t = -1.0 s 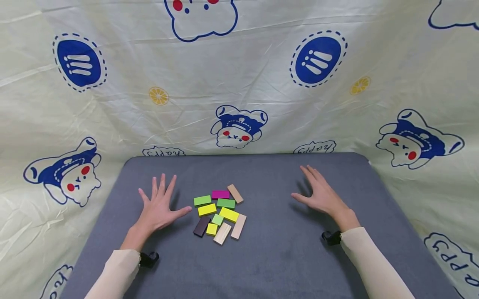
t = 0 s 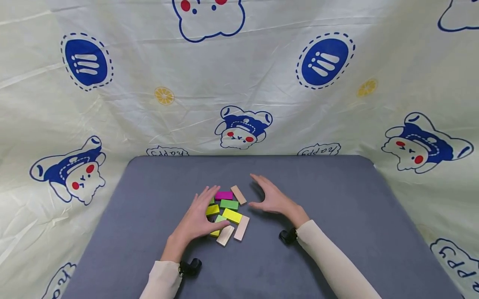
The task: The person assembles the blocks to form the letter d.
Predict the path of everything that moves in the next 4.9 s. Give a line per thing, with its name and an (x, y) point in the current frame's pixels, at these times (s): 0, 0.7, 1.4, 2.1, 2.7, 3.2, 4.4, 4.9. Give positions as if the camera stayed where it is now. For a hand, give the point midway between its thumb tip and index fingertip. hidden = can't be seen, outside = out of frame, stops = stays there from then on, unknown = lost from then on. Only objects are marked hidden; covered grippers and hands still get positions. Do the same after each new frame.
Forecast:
tan wooden block: (239, 194) (239, 194) (238, 195) (247, 192) (269, 186) (288, 182) (279, 203) (277, 206)
pale wooden block: (242, 228) (242, 228) (242, 229) (244, 228) (253, 221) (266, 220) (281, 229) (281, 230)
left hand: (234, 203) (255, 224) (252, 227) (254, 226) (264, 220) (277, 219) (287, 227) (287, 227)
right hand: (258, 188) (249, 190) (246, 193) (253, 190) (276, 184) (295, 181) (286, 200) (283, 204)

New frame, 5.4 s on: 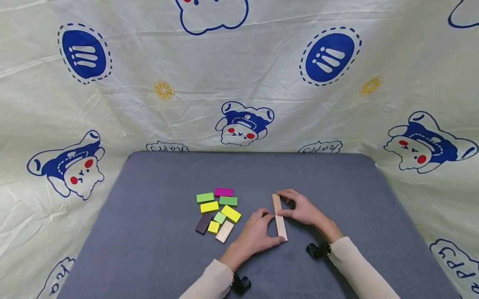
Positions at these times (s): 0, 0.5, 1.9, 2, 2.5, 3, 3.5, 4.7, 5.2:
magenta block: (224, 192) (224, 192) (224, 192) (224, 192) (224, 192) (232, 190) (232, 189) (237, 182) (244, 180)
left hand: (287, 226) (288, 226) (253, 197) (250, 196) (238, 191) (244, 186) (242, 186) (246, 180) (252, 179)
right hand: (284, 201) (284, 201) (283, 214) stops

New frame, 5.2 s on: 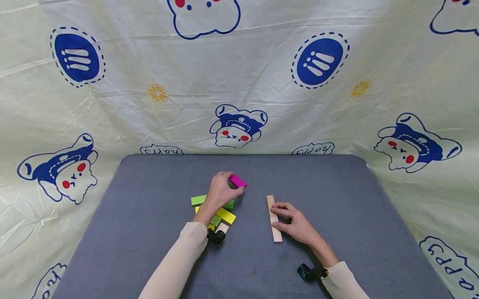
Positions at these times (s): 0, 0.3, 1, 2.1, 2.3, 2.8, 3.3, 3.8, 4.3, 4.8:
magenta block: (238, 182) (242, 181) (255, 184) (268, 187) stops
left hand: (247, 180) (250, 180) (263, 182) (276, 185) (276, 186) (276, 186) (276, 187) (270, 187) (249, 192) (245, 198)

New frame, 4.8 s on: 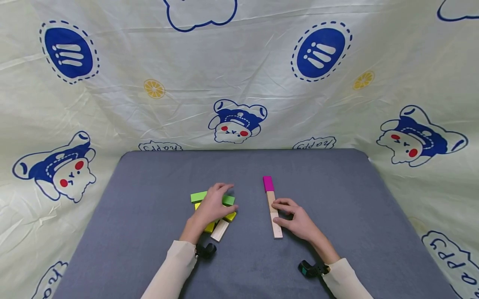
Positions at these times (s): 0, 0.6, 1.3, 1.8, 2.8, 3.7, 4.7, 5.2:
green block: (228, 199) (232, 199) (232, 200) (233, 196) (244, 177) (255, 169) (266, 169) (266, 169)
left hand: (245, 195) (247, 194) (244, 197) (244, 194) (254, 175) (265, 169) (274, 168) (274, 169)

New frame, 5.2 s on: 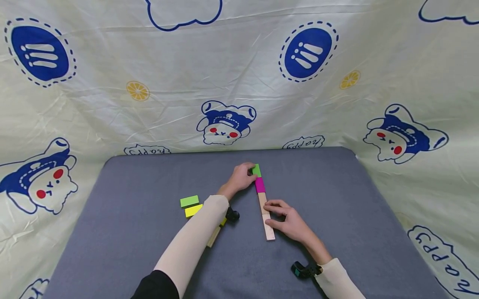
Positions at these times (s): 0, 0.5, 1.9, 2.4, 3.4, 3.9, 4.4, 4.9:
yellow block: (223, 222) hidden (216, 218) (217, 216) (221, 213) (233, 201) (241, 193) (246, 193)
left hand: (264, 169) (264, 172) (231, 213) (232, 215) (233, 212) (245, 199) (252, 192) (256, 192)

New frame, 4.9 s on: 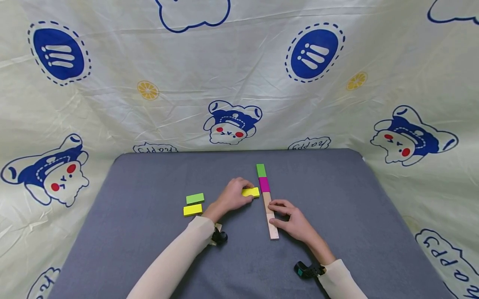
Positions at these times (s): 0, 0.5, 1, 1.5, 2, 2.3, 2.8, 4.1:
left hand: (261, 191) (263, 192) (264, 192) (265, 191) (267, 189) (261, 192) (226, 191) (205, 191)

